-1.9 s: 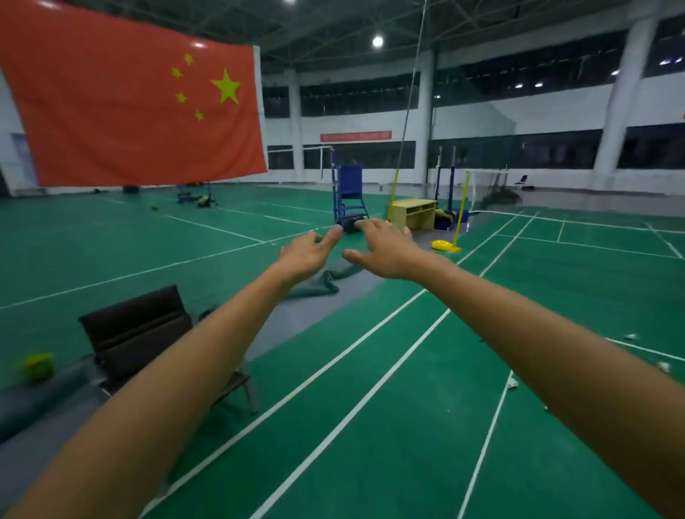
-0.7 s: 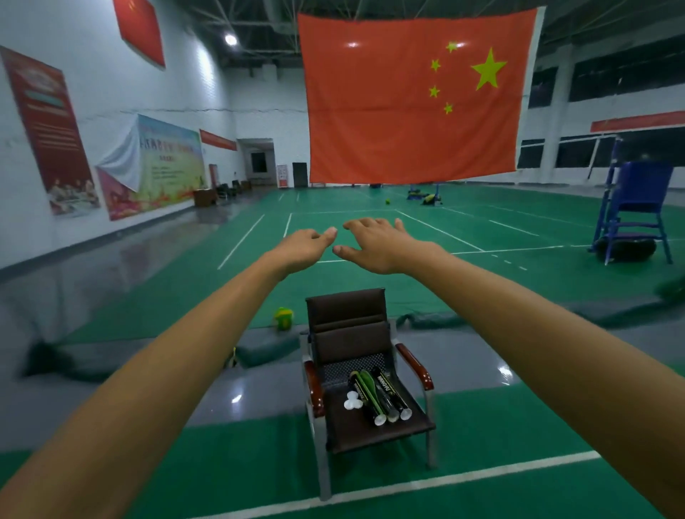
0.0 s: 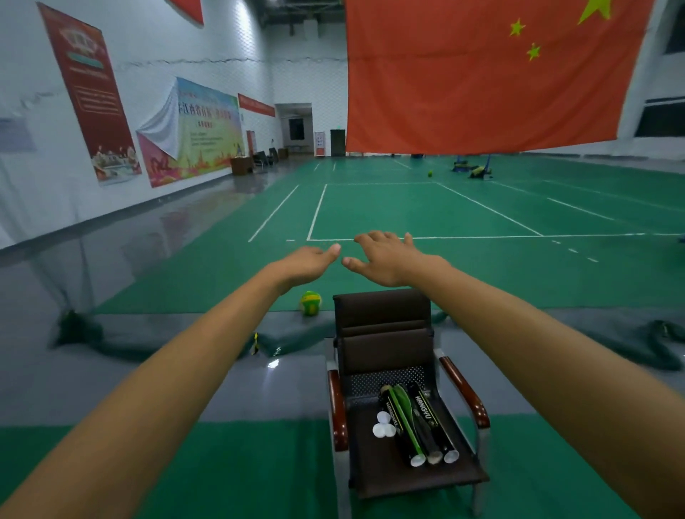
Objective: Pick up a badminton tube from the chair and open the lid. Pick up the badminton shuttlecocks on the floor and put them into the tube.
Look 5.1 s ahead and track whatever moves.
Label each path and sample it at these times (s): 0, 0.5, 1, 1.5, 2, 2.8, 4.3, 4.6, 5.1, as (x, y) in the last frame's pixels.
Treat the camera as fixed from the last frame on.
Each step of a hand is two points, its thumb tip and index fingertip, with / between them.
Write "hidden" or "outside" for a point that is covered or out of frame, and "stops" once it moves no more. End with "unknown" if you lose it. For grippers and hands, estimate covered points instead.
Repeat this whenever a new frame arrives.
black and green shuttlecock tube: (401, 425) (401, 425) (401, 425) (401, 425) (401, 425) (401, 420) (425, 295) (451, 266) (569, 256)
left hand: (342, 245)/(328, 253) (366, 251)/(354, 259) (402, 271)/(395, 282) (405, 314)/(397, 324) (392, 338)/(386, 348) (389, 386)/(388, 395) (431, 292)/(426, 281) (454, 272)/(454, 258) (565, 265)/(576, 245)
right hand: (344, 258)/(358, 236) (366, 255)/(376, 243) (398, 276)/(402, 267) (404, 321)/(409, 313) (392, 340)/(399, 337) (387, 391)/(396, 393) (428, 298)/(436, 292) (452, 270)/(459, 256) (556, 257)/(585, 239)

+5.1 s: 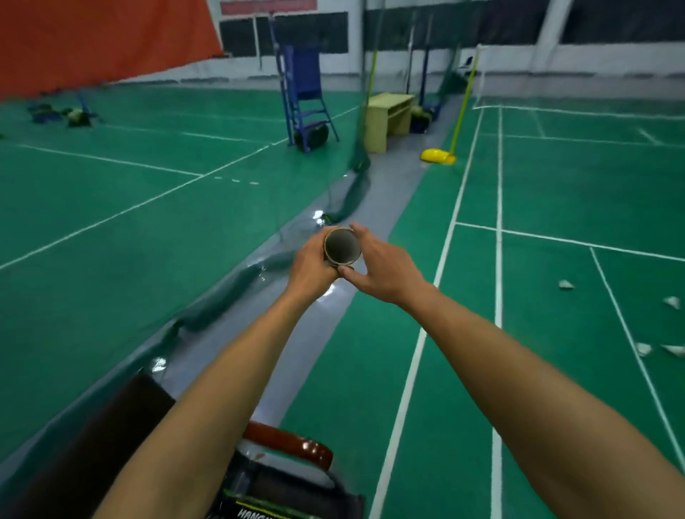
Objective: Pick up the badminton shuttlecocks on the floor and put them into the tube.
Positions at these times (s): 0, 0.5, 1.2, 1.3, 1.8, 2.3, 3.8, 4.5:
black and green shuttlecock tube: (340, 250) (601, 256) outside outside outside outside outside (654, 134)
left hand: (351, 270)/(347, 234) (631, 291)/(622, 248) outside outside outside outside outside (666, 133)/(661, 124)
right hand: (340, 269)/(353, 222) (645, 274)/(682, 214) outside outside outside outside outside (680, 132)/outside

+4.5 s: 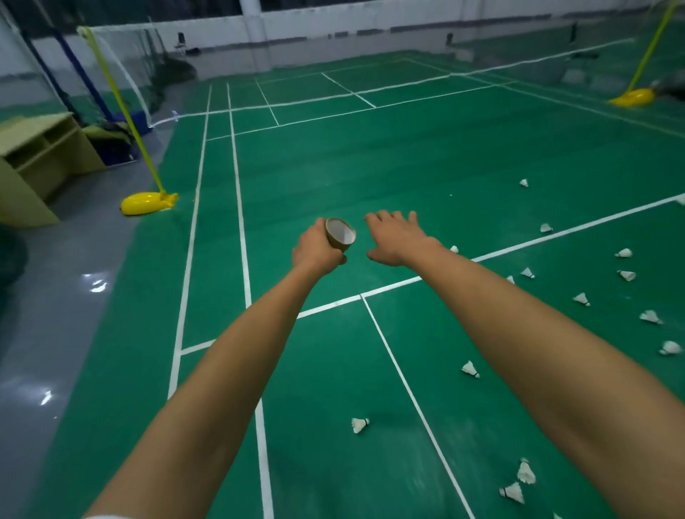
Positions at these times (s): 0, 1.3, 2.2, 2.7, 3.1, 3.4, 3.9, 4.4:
black and green shuttlecock tube: (331, 244) (330, 249) (327, 299) (334, 362) (345, 368) (355, 361) (376, 363) (392, 378)
white feather shuttlecock: (360, 425) (360, 425) (360, 425) (360, 425) (354, 424) (382, 406) (404, 379) (401, 378)
left hand: (347, 260)/(329, 233) (343, 265)/(355, 244) (361, 320)/(369, 308) (351, 390)/(363, 384) (357, 398)/(368, 394) (370, 385)/(381, 377) (390, 382)/(400, 372) (407, 388)/(415, 380)
right hand: (370, 253)/(371, 221) (356, 270)/(384, 253) (362, 322)/(378, 316) (353, 400)/(367, 394) (349, 426)/(366, 415) (377, 408)/(381, 410) (399, 379)/(401, 382) (390, 375)/(397, 385)

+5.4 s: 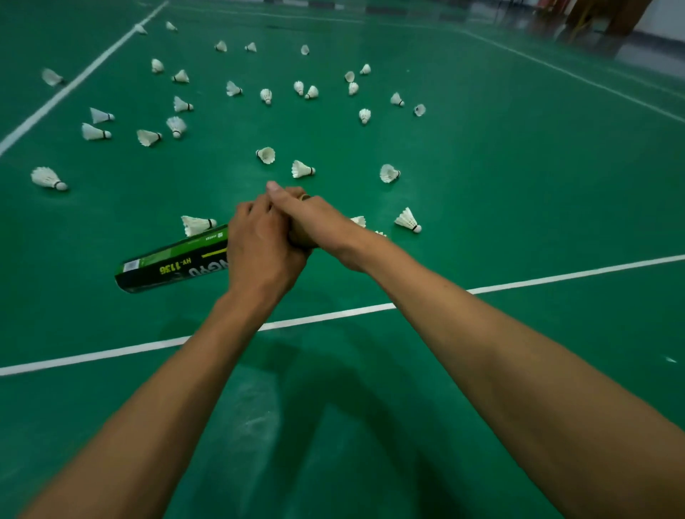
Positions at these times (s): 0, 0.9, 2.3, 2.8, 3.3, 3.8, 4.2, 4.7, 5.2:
black and green shuttlecock tube: (214, 253) (335, 231) (347, 158) (283, 140) (275, 147) (242, 153) (260, 194) (272, 199) (255, 189)
white feather shuttlecock: (381, 234) (381, 234) (381, 234) (381, 234) (381, 234) (381, 234) (381, 234) (372, 258) (336, 133)
left hand: (300, 242)/(295, 197) (391, 233)/(386, 198) (408, 134)/(403, 96) (344, 119)/(335, 86) (332, 135)/(327, 103) (295, 141)/(291, 106) (315, 190)/(309, 154) (322, 200)/(320, 166) (308, 182)/(300, 146)
right hand: (265, 189)/(276, 231) (403, 253)/(396, 240) (391, 72)/(396, 110) (327, 67)/(348, 97) (312, 86)/(342, 113) (259, 92)/(269, 133) (337, 176)/(342, 170) (366, 248)/(370, 236) (346, 122)/(343, 128)

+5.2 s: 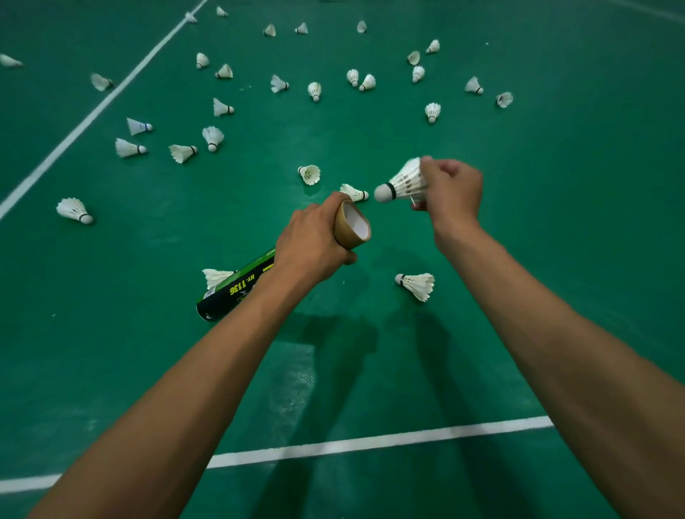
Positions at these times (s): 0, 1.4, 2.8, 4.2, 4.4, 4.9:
black and green shuttlecock tube: (281, 270) (263, 246) (252, 251) (319, 252) (332, 261) (364, 268)
white feather shuttlecock: (416, 285) (416, 285) (318, 174) hidden hidden hidden
left hand: (357, 257)/(348, 201) (346, 235)/(350, 188) (324, 229)/(301, 179) (395, 247)/(392, 192) (403, 263)/(409, 211) (424, 279)/(427, 227)
right hand: (421, 165)/(416, 177) (311, 167)/(305, 207) (332, 167)/(343, 198) (410, 178)/(419, 218) (427, 214)/(432, 223) (488, 296)/(481, 271)

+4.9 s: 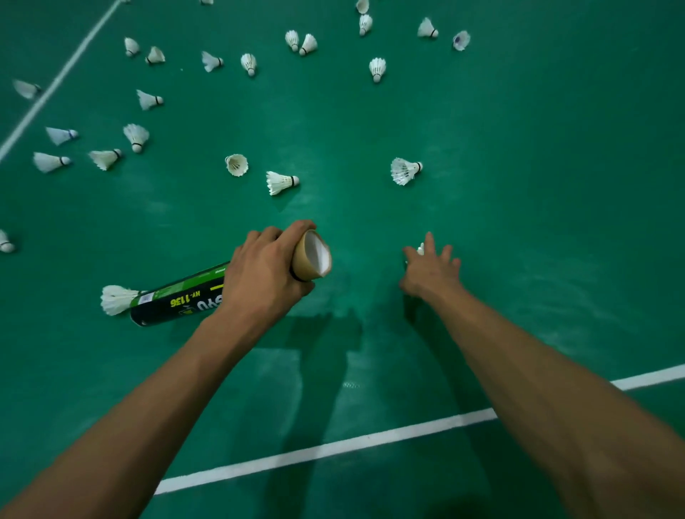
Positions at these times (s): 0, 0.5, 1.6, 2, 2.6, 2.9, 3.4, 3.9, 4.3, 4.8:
black and green shuttlecock tube: (230, 286) (181, 284) (248, 188) (191, 182) (226, 168) (232, 162) (185, 142) (186, 113) (141, 151) (148, 188)
white feather shuttlecock: (422, 250) (314, 193) hidden hidden hidden hidden hidden hidden hidden hidden
white feather shuttlecock: (405, 170) (405, 170) (405, 170) (405, 170) (405, 170) (403, 165) (319, 104) (214, 79) hidden hidden
left hand: (310, 285)/(306, 226) (270, 267)/(256, 206) (315, 181)/(319, 118) (260, 168)/(242, 113) (287, 167)/(278, 117) (293, 167)/(288, 119) (255, 146)/(244, 96) (235, 112)/(203, 68) (204, 115)/(195, 80) (210, 167)/(187, 128)
right hand: (412, 284)/(408, 255) (321, 194)/(326, 195) (255, 118)/(272, 160) (259, 59)/(251, 109) (362, 178)/(374, 172) (382, 175)/(394, 169) (315, 110)/(323, 106) (219, 55)/(224, 76) (150, 77)/(177, 116) (264, 196)/(259, 180)

